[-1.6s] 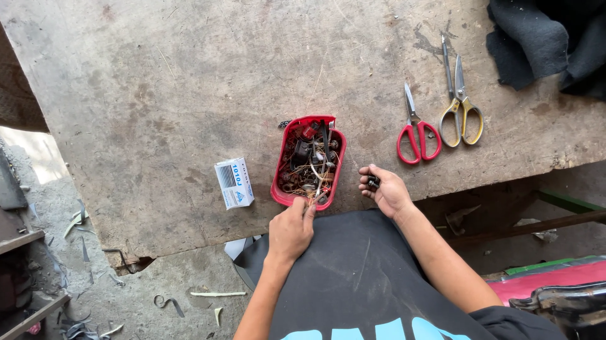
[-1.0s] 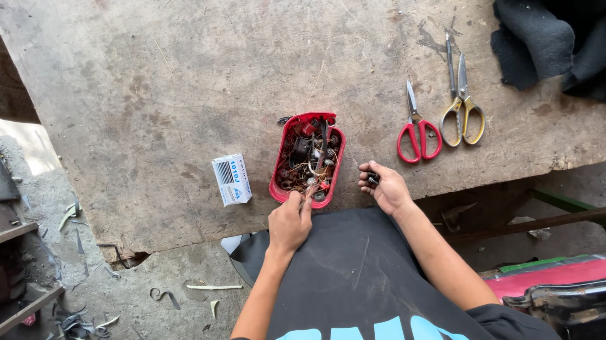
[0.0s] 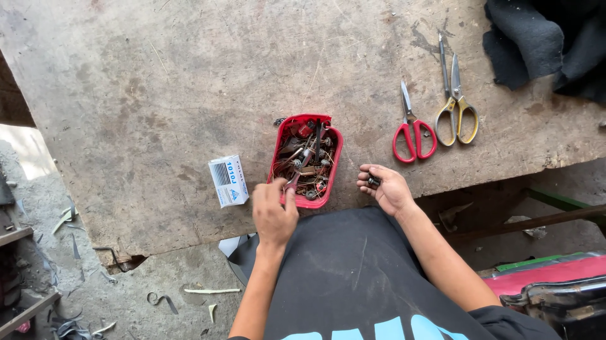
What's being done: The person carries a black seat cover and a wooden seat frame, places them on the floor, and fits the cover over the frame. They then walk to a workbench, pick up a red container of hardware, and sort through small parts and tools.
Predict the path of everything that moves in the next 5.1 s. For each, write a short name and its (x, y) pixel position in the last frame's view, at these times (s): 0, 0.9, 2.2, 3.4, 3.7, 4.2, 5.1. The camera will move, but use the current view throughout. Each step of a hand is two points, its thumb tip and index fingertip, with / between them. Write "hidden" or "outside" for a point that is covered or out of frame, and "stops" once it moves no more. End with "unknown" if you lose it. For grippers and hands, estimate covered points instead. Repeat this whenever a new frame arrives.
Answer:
dark bolt with round washer: (374, 181) hidden (332, 202) (339, 212) (337, 202) (333, 197) (330, 193)
left hand: (294, 189)/(288, 183) (315, 196)/(322, 192) (331, 211)/(333, 196) (336, 217)/(343, 205) (337, 209)/(336, 195) (329, 200)/(330, 198) (326, 196)/(327, 194)
right hand: (371, 168)/(362, 167) (339, 184)/(333, 187) (338, 202)/(332, 200) (337, 211)/(339, 213) (335, 204)/(336, 205) (335, 201)/(336, 199) (332, 198)/(332, 197)

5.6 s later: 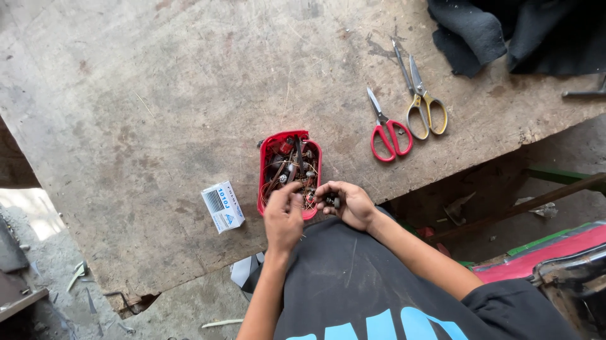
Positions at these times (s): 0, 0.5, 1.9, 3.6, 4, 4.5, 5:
black metal bracket: hidden hidden (296, 190) (437, 257) (480, 282) (567, 247) outside
left hand: (298, 193)/(300, 183) (277, 171)/(271, 166) (186, 226)/(192, 224) unknown
right hand: (330, 183)/(315, 191) (339, 177)/(319, 181) (290, 171)/(285, 187) (453, 247)/(434, 255) (500, 276)/(479, 277) (592, 243)/(566, 243) outside

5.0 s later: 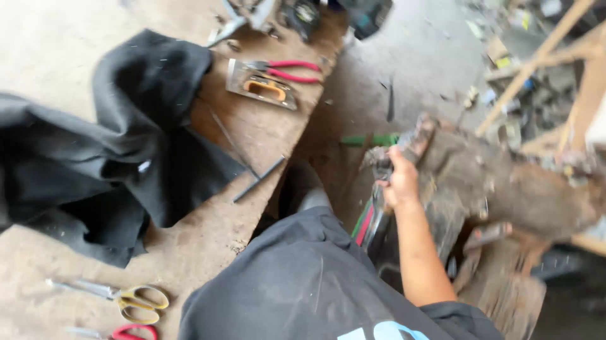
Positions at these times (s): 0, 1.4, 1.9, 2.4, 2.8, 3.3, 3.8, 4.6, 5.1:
right hand: (393, 145)/(387, 160) outside (314, 29)/(313, 34) (247, 288)/(246, 285) outside outside outside outside outside

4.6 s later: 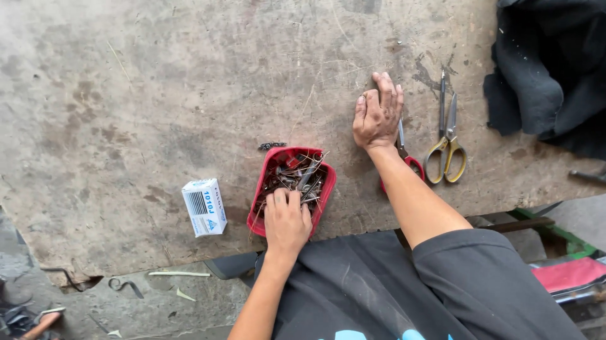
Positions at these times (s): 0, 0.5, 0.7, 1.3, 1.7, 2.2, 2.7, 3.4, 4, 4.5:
left hand: (303, 205)/(298, 198) (297, 204)/(298, 185) (296, 210)/(295, 204) (284, 186)/(283, 177) (291, 184)/(287, 178) (291, 185)/(290, 174) (292, 194)/(289, 191) (271, 225)/(270, 222) (320, 220)/(313, 204) (306, 199)/(303, 194)
right hand: (360, 98)/(364, 102) (361, 101)/(362, 97) (361, 101)/(363, 99) (361, 101)/(363, 98) (361, 101)/(363, 99) (362, 101)/(363, 99) (361, 99)/(366, 103) (375, 161)/(371, 154) (344, 207)/(333, 218) (357, 214)/(346, 207)

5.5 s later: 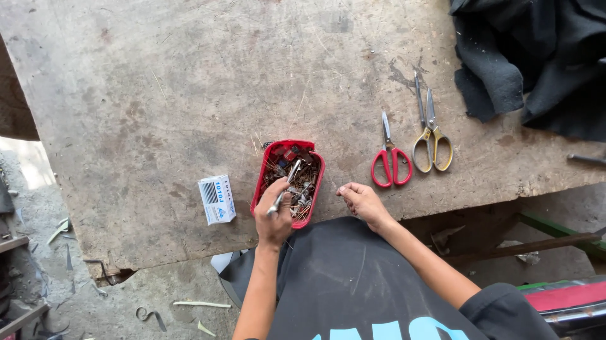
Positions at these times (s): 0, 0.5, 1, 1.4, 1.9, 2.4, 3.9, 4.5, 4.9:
silver combination wrench: (284, 189) (293, 214) (291, 192) (289, 211) (301, 178) (285, 209) (288, 213) (286, 216) (280, 221)
left hand: (288, 192)/(289, 185) (303, 220)/(302, 217) (300, 196)/(300, 196) (294, 207)/(297, 211) (308, 179)/(308, 178) (294, 207)/(296, 208) (298, 213)/(298, 211) (294, 221)/(291, 217) (288, 224)/(286, 221)
right hand: (342, 189)/(337, 195) (344, 189)/(340, 194) (346, 186)/(343, 190) (352, 182)/(346, 189) (344, 190)/(342, 197) (351, 184)/(348, 189) (352, 181)/(349, 185) (307, 170)/(303, 163) (313, 164)/(314, 166)

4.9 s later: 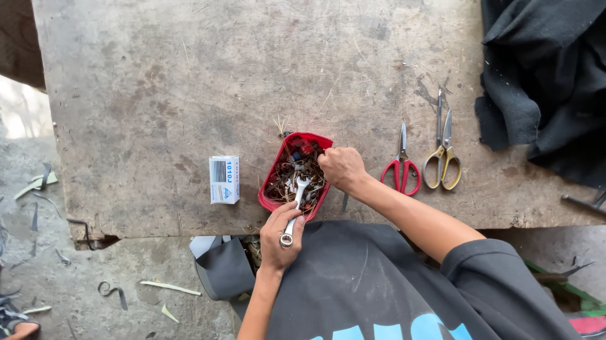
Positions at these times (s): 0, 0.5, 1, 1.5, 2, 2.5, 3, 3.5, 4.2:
small rusty bolt: hidden hidden hidden hidden hidden (324, 179) (327, 186) (326, 192) (334, 193)
left hand: (302, 216)/(300, 212) (298, 221)/(296, 216) (300, 224)/(297, 218) (303, 222)/(300, 216) (302, 225)/(299, 218) (304, 222)/(302, 216) (303, 221)/(302, 216) (302, 220)/(299, 213) (276, 224)/(270, 217)
right hand: (328, 163)/(328, 165) (328, 158)/(332, 164) (326, 162)/(328, 163) (331, 164)/(330, 163) (325, 164)/(327, 164) (327, 181)/(325, 182) (329, 185)/(317, 172) (329, 191)/(317, 179) (338, 195)/(328, 181)

